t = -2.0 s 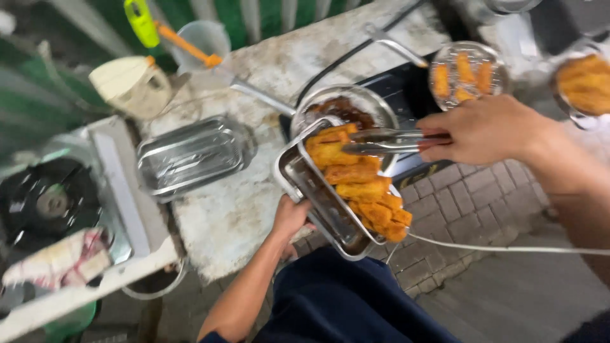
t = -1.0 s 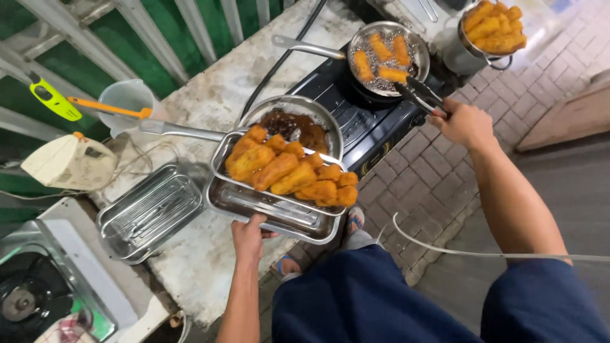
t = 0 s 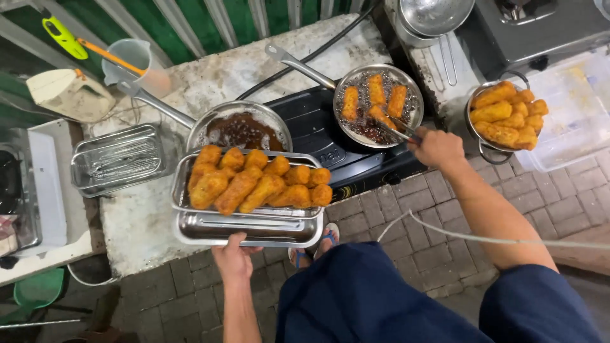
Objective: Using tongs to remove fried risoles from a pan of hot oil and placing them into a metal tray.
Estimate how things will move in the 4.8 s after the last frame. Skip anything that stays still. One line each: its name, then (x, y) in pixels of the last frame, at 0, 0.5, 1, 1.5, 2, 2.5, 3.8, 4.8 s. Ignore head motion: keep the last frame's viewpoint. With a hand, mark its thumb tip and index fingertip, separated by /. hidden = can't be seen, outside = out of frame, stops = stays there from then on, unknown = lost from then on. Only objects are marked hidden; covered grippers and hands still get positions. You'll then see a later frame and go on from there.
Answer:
metal tray with draining rack: (250, 200) (317, 172) (361, 148) (380, 134) (383, 135) (372, 135) (343, 155) (342, 154)
metal tongs with red grips: (398, 131) (427, 98) (474, 44) (466, 74) (456, 79) (473, 31) (425, 88) (431, 93)
fried risole: (382, 118) (398, 99) (425, 71) (431, 106) (427, 110) (393, 112) (359, 134) (356, 137)
fried risole: (396, 100) hidden hidden hidden hidden hidden (402, 115) (389, 108)
left hand: (243, 233)/(230, 221) (313, 202)/(309, 195) (360, 177)/(356, 191) (379, 161)/(380, 176) (385, 164)/(388, 181) (373, 164)/(381, 172) (350, 183)/(349, 185) (351, 184)/(349, 192)
right hand: (407, 143)/(418, 137) (448, 110)/(447, 105) (511, 39)/(493, 22) (502, 55)/(490, 49) (484, 61)/(470, 47) (521, 20)/(496, 2) (447, 81)/(442, 78) (453, 94)/(444, 87)

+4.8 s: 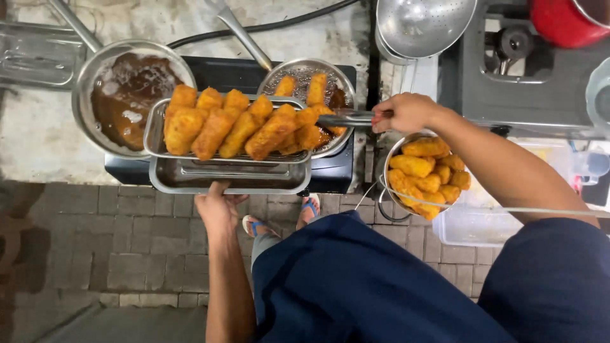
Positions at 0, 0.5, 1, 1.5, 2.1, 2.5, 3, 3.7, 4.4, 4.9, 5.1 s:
metal tray with draining rack: (230, 148) (233, 147) (224, 146) (221, 151) (226, 161) (221, 160) (224, 162) (224, 162) (234, 160) (234, 167) (242, 165)
metal tongs with red grips: (355, 118) (365, 109) (360, 105) (469, 142) (427, 146) (437, 140) (361, 92) (332, 88) (351, 92) (347, 101) (356, 105)
fried risole: (271, 133) (273, 131) (267, 134) (267, 142) (273, 154) (270, 156) (271, 154) (271, 151) (283, 148) (284, 155) (291, 156)
fried risole: (319, 116) (338, 105) (327, 97) (433, 143) (421, 151) stops
fried risole: (316, 90) (316, 90) (316, 90) (316, 90) (316, 90) (316, 90) (316, 90) (312, 91) (311, 88) (313, 96) (321, 101)
left hand: (225, 182)/(223, 189) (229, 178)/(229, 182) (221, 180)/(218, 179) (216, 185)/(203, 191) (220, 195)/(209, 198) (218, 197)/(219, 191) (219, 198)/(217, 187) (222, 205)/(219, 199) (228, 192)/(235, 200) (235, 199)/(236, 219) (238, 195)/(241, 203)
right hand: (372, 130)/(374, 117) (389, 125)/(388, 111) (376, 124)/(377, 105) (494, 155)/(516, 155) (454, 140)/(475, 138) (457, 150)/(486, 152) (370, 101)/(368, 74) (354, 94)/(352, 79) (358, 107)/(376, 91) (358, 115)/(368, 105) (372, 118)/(377, 117)

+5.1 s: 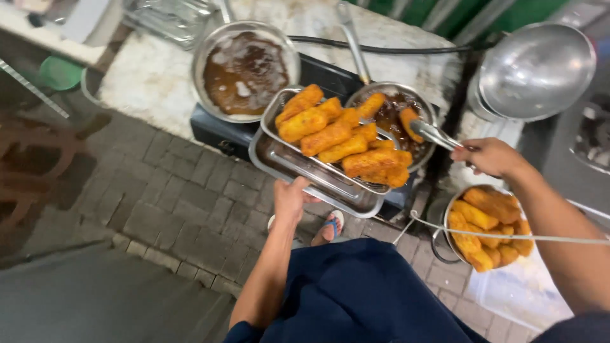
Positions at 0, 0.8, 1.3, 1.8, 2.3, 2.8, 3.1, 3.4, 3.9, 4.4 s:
metal tray with draining rack: (322, 154) (316, 155) (329, 156) (345, 165) (361, 173) (356, 177) (344, 175) (323, 181) (312, 192) (309, 183)
metal tongs with red grips: (440, 139) (425, 144) (458, 141) (476, 92) (361, 112) (343, 124) (448, 66) (405, 114) (394, 105) (420, 121)
fried risole: (370, 162) (365, 163) (380, 167) (396, 185) (408, 198) (405, 204) (395, 202) (366, 210) (356, 216) (353, 205)
fried risole: (411, 124) (406, 127) (422, 119) (423, 93) (343, 131) (324, 138) (330, 136) (296, 148) (279, 161) (275, 152)
fried risole: (371, 105) (371, 105) (371, 105) (371, 105) (371, 105) (371, 105) (371, 105) (371, 105) (370, 109) (390, 109)
left hand: (307, 180)/(307, 188) (302, 187)/(303, 189) (315, 181)/(299, 192) (328, 189)/(315, 200) (344, 196)/(327, 210) (337, 199)/(344, 202) (325, 201)/(329, 197) (304, 206)/(302, 199) (293, 223)/(292, 219) (292, 210)/(290, 202)
right hand: (453, 154)/(455, 156) (434, 162)/(441, 154) (466, 154)/(467, 164) (521, 110)/(511, 80) (384, 117)/(398, 92) (363, 132)/(396, 100) (474, 82)/(497, 80) (414, 137)/(428, 129) (420, 114)/(414, 91) (436, 139)/(445, 124)

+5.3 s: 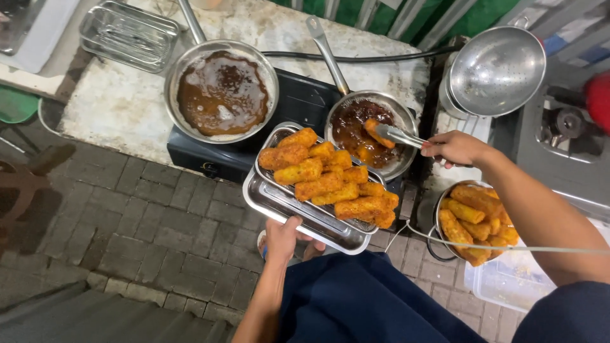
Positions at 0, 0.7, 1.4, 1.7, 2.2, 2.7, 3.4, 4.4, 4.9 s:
metal tray with draining rack: (315, 191) (316, 187) (328, 186) (337, 189) (343, 197) (354, 206) (349, 207) (333, 210) (221, 222)
metal tongs with red grips: (408, 139) (408, 138) (451, 138) (449, 137) (454, 144) (450, 146) (423, 156) (399, 159) (250, 160)
fried risole: (360, 207) (363, 204) (374, 212) (380, 216) (383, 231) (391, 249) (388, 248) (377, 247) (271, 253)
fried risole: (283, 156) (287, 153) (307, 152) (316, 153) (324, 163) (345, 175) (338, 182) (309, 183) (174, 194)
fried risole: (379, 133) (390, 125) (412, 122) (409, 123) (410, 136) (391, 152) (350, 160) (325, 164) (193, 170)
left hand: (301, 216)/(298, 213) (301, 216)/(300, 215) (311, 214)/(314, 215) (318, 217)/(324, 224) (321, 223)/(326, 224) (332, 227)/(336, 230) (330, 230)/(331, 235) (315, 236)/(319, 236) (217, 246)/(224, 240)
right hand: (422, 152)/(426, 147) (417, 160)/(427, 151) (468, 152)/(470, 163) (466, 151)/(466, 159) (476, 156)/(485, 172) (474, 143)/(493, 162) (442, 154)/(466, 172) (424, 176)/(420, 154) (270, 185)/(281, 178)

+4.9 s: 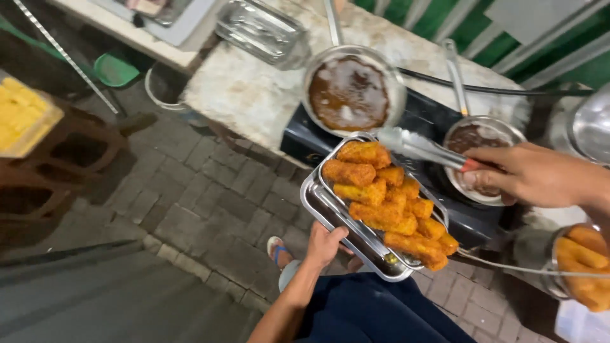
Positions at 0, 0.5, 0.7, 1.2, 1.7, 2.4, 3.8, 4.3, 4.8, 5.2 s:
metal tray with draining rack: (372, 208) (232, 153) (215, 133) (224, 107) (217, 93) (225, 92) stops
metal tongs with red grips: (438, 154) (355, 121) (378, 141) hidden hidden outside outside outside outside outside
fried risole: (413, 246) (259, 170) (239, 150) (244, 116) (233, 98) (236, 91) hidden hidden hidden hidden
fried risole: (348, 172) (184, 118) (171, 100) (187, 76) (181, 56) (187, 57) hidden hidden hidden hidden
fried risole: (364, 154) (194, 99) (180, 82) (194, 61) (190, 44) (195, 44) hidden hidden hidden hidden
clear plastic container with crumbs: (586, 322) (586, 322) (586, 322) (586, 322) (586, 322) (586, 322) (586, 322) (586, 322) outside (596, 335)
left hand: (347, 230)/(349, 226) (214, 176)/(217, 180) (199, 156)/(204, 151) (210, 125)/(213, 127) (204, 109)/(206, 108) (244, 158)/(243, 161) (442, 234)/(430, 235) (385, 275)/(371, 271) (384, 280)/(372, 292) (421, 331)/(412, 328)
right hand: (470, 179)/(463, 176) (365, 146)/(363, 156) (385, 164)/(381, 166) unknown

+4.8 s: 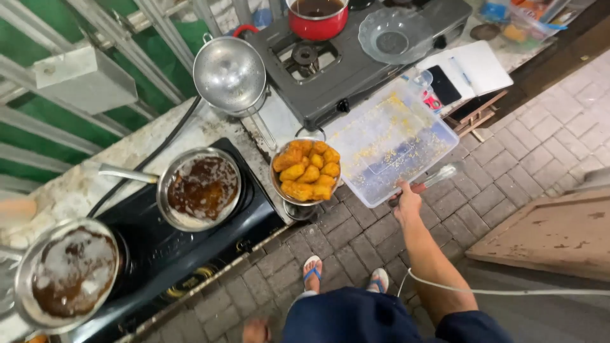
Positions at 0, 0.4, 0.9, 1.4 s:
metal tongs with red grips: (427, 182) (444, 203) hidden hidden
clear plastic container with crumbs: (389, 141) (407, 160) (323, 213) (193, 296)
left hand: (270, 309)/(274, 327) (316, 309)/(314, 312) (318, 318)/(316, 320) outside
right hand: (398, 181)/(401, 189) (414, 204)/(418, 212) unknown

